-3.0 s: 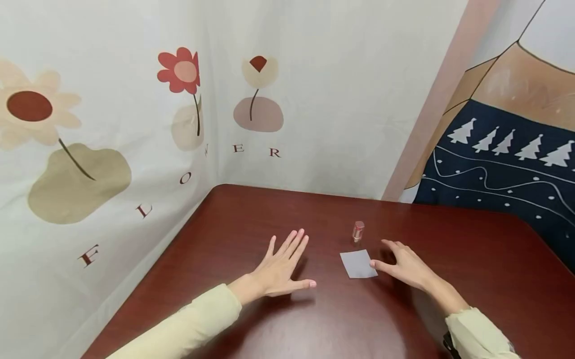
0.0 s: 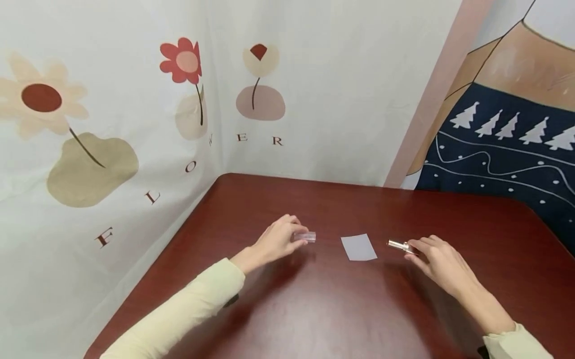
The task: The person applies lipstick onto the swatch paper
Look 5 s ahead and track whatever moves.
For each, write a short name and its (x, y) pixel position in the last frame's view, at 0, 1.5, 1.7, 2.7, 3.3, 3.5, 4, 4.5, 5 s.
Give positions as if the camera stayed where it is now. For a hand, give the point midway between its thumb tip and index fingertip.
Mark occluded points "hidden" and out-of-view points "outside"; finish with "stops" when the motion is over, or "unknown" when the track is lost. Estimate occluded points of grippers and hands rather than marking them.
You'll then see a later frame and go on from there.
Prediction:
lipstick tube: (401, 246) (395, 251) (394, 246) (364, 243) (362, 243) (365, 244) (384, 236) (382, 244) (363, 242)
left hand: (301, 242) (301, 245) (301, 238) (360, 234) (360, 235) (363, 237) (346, 242) (340, 254) (338, 255)
right hand: (394, 252) (392, 259) (391, 256) (360, 249) (359, 251) (360, 252) (377, 243) (376, 248) (360, 246)

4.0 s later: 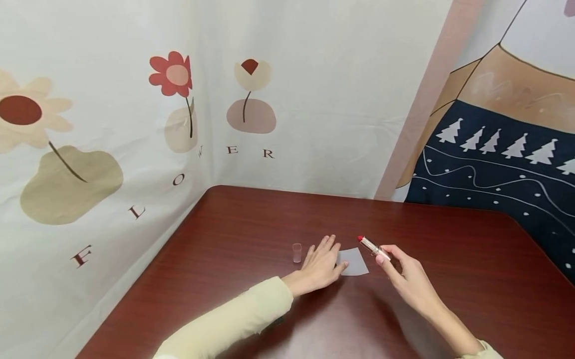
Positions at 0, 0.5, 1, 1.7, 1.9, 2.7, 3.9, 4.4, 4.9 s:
lipstick tube: (375, 249) (373, 257) (355, 255) (355, 252) (355, 251) (356, 253) stops
white square swatch paper: (354, 262) (346, 267) stops
left hand: (337, 255) (332, 267) stops
right hand: (368, 256) (367, 260) (352, 258) (353, 254) (352, 253) (353, 256) (354, 259) stops

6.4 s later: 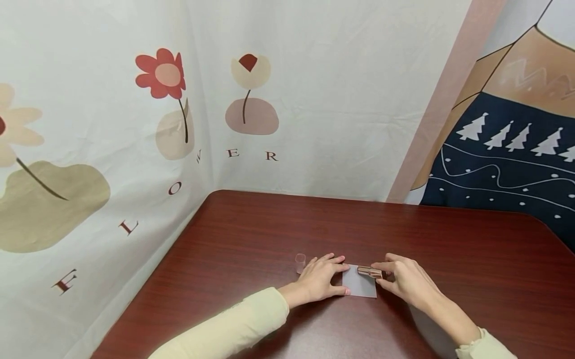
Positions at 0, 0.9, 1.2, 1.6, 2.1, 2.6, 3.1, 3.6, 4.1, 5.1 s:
lipstick tube: (370, 272) (370, 275) (370, 276) (370, 277) (369, 279) (370, 281) (370, 283) (370, 285) (370, 287) (370, 291)
right hand: (367, 275) (368, 278) (368, 278) (367, 279) (366, 282) (367, 284) (367, 287) (367, 291) (366, 292) (367, 296)

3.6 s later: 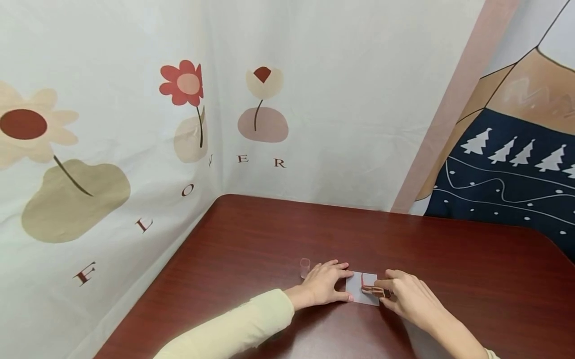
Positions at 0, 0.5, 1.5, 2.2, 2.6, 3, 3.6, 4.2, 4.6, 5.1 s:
lipstick tube: (374, 290) (373, 292) (374, 295) (373, 297) (373, 299) (373, 301) (373, 304) (378, 299) (388, 278) (365, 279)
right hand: (371, 295) (370, 297) (371, 300) (369, 302) (370, 303) (369, 306) (369, 309) (373, 304) (380, 284) (364, 287)

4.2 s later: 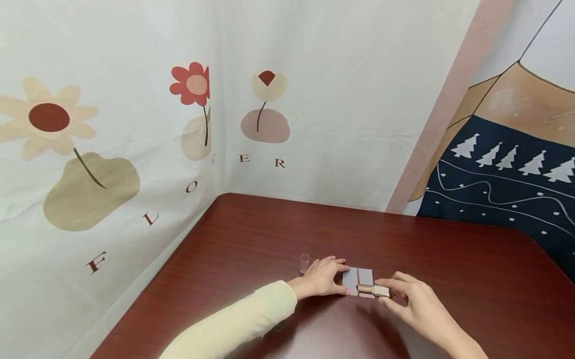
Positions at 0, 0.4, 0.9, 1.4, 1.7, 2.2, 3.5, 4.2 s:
lipstick tube: (375, 290) (385, 270) (363, 272) (362, 276) (363, 281) (363, 274) (354, 274) (354, 275)
clear pink lipstick cap: (305, 263) (305, 263) (305, 263) (305, 263) (305, 263) (305, 263) (330, 271) (340, 272)
left hand: (342, 282) (348, 269) (356, 269) (354, 274) (356, 276) (345, 278) (323, 277) (341, 278)
right hand: (370, 295) (377, 276) (362, 279) (360, 285) (359, 288) (362, 282) (355, 280) (354, 280)

